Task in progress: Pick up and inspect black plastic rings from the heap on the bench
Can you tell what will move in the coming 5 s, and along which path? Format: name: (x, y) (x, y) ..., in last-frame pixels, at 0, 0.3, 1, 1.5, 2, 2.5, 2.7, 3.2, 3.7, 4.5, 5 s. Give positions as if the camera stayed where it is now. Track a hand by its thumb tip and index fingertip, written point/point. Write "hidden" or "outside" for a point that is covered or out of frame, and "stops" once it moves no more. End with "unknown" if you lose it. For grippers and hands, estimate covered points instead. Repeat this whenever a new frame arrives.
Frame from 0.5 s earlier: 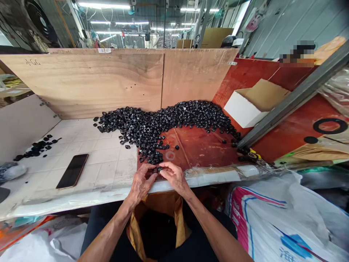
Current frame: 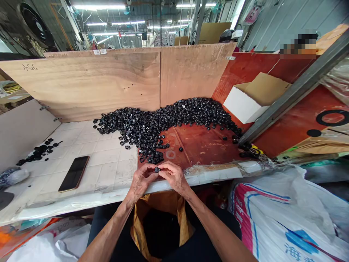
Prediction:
small stack of black plastic rings: (157, 170) (157, 170) (155, 171) (155, 179) (151, 188) (156, 194) hidden hidden hidden hidden hidden
left hand: (191, 174)/(189, 169) (192, 175)/(191, 171) (190, 174)/(188, 170) (191, 182)/(190, 178) (188, 192)/(187, 185) (186, 198)/(191, 191) (186, 209)/(194, 203) (180, 168)/(180, 164) (184, 170)/(183, 166) stops
right hand: (192, 172)/(190, 170) (193, 172)/(190, 169) (191, 174)/(194, 177) (193, 179)/(191, 178) (190, 186)/(188, 189) (190, 188)/(194, 197) (190, 195)/(194, 207) (195, 162)/(192, 158) (188, 169)/(187, 164) (187, 171)/(187, 174) (187, 172)/(186, 171)

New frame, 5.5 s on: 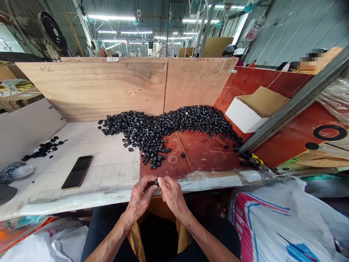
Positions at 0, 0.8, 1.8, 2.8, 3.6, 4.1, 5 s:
small stack of black plastic rings: hidden (155, 165) (152, 171) (151, 173) (151, 175) (152, 174) (151, 178)
left hand: (189, 186)/(190, 181) (183, 172)/(189, 164) (184, 176)/(183, 171) (185, 177)/(183, 172) (185, 178)/(186, 174) (185, 178)/(185, 172) (185, 181)/(184, 175)
right hand: (192, 180)/(193, 188) (194, 170)/(190, 163) (187, 174)/(185, 171) (186, 173)/(187, 175) (186, 172)/(188, 180) (186, 175)/(184, 174) (188, 179)/(186, 179)

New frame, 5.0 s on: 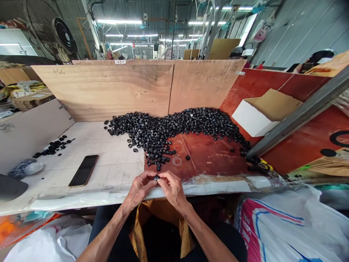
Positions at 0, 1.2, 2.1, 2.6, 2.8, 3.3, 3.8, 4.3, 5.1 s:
small stack of black plastic rings: hidden (154, 167) (157, 167) (157, 167) (156, 167) (155, 168) (155, 186) hidden hidden
small stack of black plastic rings: hidden hidden hidden hidden hidden hidden hidden (154, 163) (153, 170)
left hand: (190, 182)/(189, 176) (181, 167)/(179, 162) (189, 172)/(188, 168) (190, 172)/(189, 168) (190, 172)/(188, 168) (190, 172)/(189, 169) (189, 190)/(189, 186) (186, 165)/(188, 162) (187, 173)/(188, 165)
right hand: (192, 180)/(191, 180) (191, 171)/(190, 169) (191, 170)/(188, 168) (191, 169)/(189, 165) (192, 168)/(192, 175) (192, 169)/(191, 173) (190, 187)/(191, 190) (192, 168)/(189, 167) (192, 168)/(191, 166)

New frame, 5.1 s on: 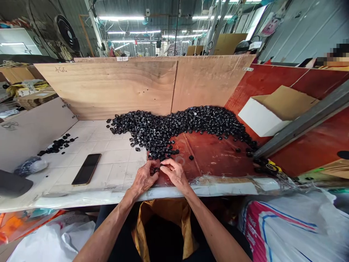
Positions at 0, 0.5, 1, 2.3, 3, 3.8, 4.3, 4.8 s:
left hand: (189, 173)/(190, 165) (192, 172)/(189, 166) (191, 173)/(193, 170) (192, 180)/(194, 177) (190, 196)/(195, 191) (185, 167)/(189, 160) (186, 170)/(188, 165) (189, 170)/(190, 166)
right hand: (194, 168)/(194, 166) (194, 169)/(193, 170) (193, 167)/(196, 175) (195, 178)/(193, 178) (195, 187)/(197, 198) (201, 165)/(198, 159) (198, 181)/(195, 178) (197, 173)/(196, 167)

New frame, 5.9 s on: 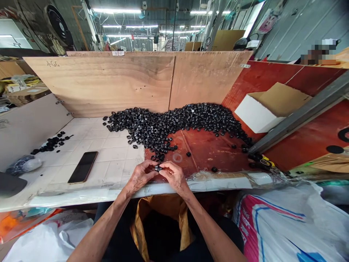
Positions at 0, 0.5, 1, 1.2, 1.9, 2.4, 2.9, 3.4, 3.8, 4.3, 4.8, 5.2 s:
small stack of black plastic rings: (158, 168) (158, 169) (156, 173) (155, 173) (156, 172) (156, 176) (156, 185) (158, 186) hidden hidden hidden hidden
black plastic ring: (214, 170) (214, 170) (214, 170) (214, 170) (214, 170) (214, 170) (214, 170) (214, 170) (214, 170) (207, 162) (167, 161) hidden
left hand: (190, 173)/(191, 166) (191, 174)/(191, 170) (191, 177)/(188, 172) (190, 177)/(188, 172) (190, 177)/(189, 173) (190, 181)/(189, 177) (190, 191)/(189, 187) (191, 193)/(192, 188) (182, 200)/(194, 195) (189, 172)/(186, 167) (190, 169)/(191, 166) (189, 170)/(191, 171)
right hand: (194, 172)/(193, 169) (194, 172)/(192, 170) (192, 173)/(189, 174) (192, 174)/(189, 171) (192, 174)/(189, 174) (190, 181)/(190, 177) (193, 187)/(192, 191) (195, 188)/(194, 192) (189, 186)/(192, 201) (245, 166)/(243, 166) (198, 167)/(196, 163) (197, 168)/(195, 163)

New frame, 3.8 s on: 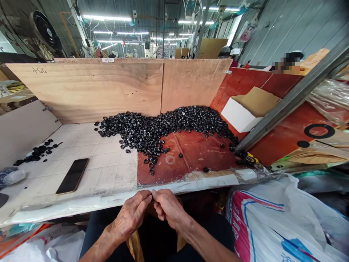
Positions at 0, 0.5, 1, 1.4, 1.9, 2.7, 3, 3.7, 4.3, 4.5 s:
black plastic ring: (206, 170) (199, 164) (158, 166) hidden hidden hidden hidden hidden hidden hidden
small stack of black plastic rings: hidden hidden hidden hidden (153, 172) (153, 172) (154, 173) (153, 171) (150, 185) (150, 188)
left hand: (175, 204)/(187, 198) (182, 176)/(179, 171) (183, 173)/(184, 170) (182, 174)/(184, 175) (187, 174)/(186, 170) (187, 175)/(186, 171) (187, 175)/(188, 172) (186, 173)/(185, 170) (187, 186)/(185, 182) (186, 190)/(184, 185)
right hand: (182, 190)/(185, 205) (235, 166)/(234, 166) (191, 170)/(189, 166) (190, 172)/(187, 166) (189, 173)/(187, 170) (189, 172)/(186, 174) (189, 170)/(187, 165) (187, 174)/(187, 173) (190, 181)/(188, 183) (189, 184)/(187, 188)

